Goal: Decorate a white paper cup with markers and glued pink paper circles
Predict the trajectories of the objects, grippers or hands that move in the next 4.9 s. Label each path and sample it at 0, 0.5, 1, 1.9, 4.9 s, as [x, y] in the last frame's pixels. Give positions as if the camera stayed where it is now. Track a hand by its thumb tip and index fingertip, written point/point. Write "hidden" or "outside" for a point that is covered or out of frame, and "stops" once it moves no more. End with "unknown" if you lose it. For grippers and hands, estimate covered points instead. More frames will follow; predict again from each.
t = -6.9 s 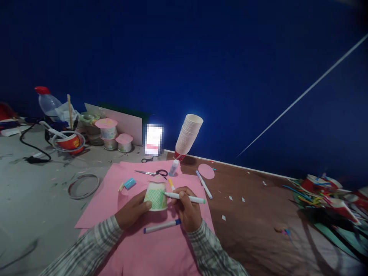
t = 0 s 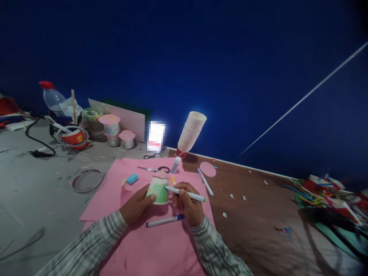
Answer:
green marker with white barrel: [185, 194] [185, 194] [183, 197] [183, 198] [180, 202]
right hand: [180, 189]/[175, 188] [180, 190]/[175, 189] [177, 193]/[172, 195] [176, 194]/[171, 196] [173, 197]/[168, 200]

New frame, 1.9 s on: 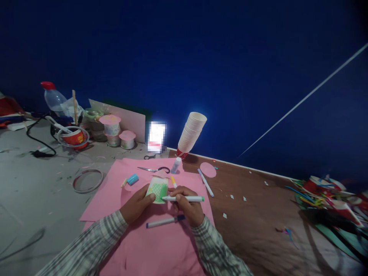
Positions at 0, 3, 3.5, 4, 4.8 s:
right hand: [176, 194]/[171, 197] [173, 197]/[168, 200] [175, 195]/[170, 196] [177, 192]/[172, 193] [179, 189]/[174, 189]

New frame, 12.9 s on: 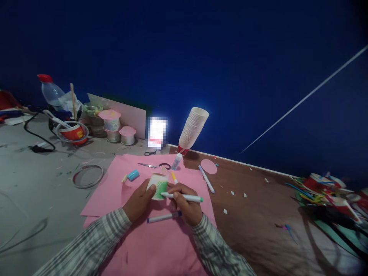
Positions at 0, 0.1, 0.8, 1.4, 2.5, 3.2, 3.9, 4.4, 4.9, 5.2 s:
right hand: [174, 193]/[169, 195] [175, 192]/[169, 194] [175, 191]/[170, 193] [177, 190]/[171, 192] [173, 193]/[167, 194] [175, 190]/[169, 189] [176, 190]/[170, 189] stops

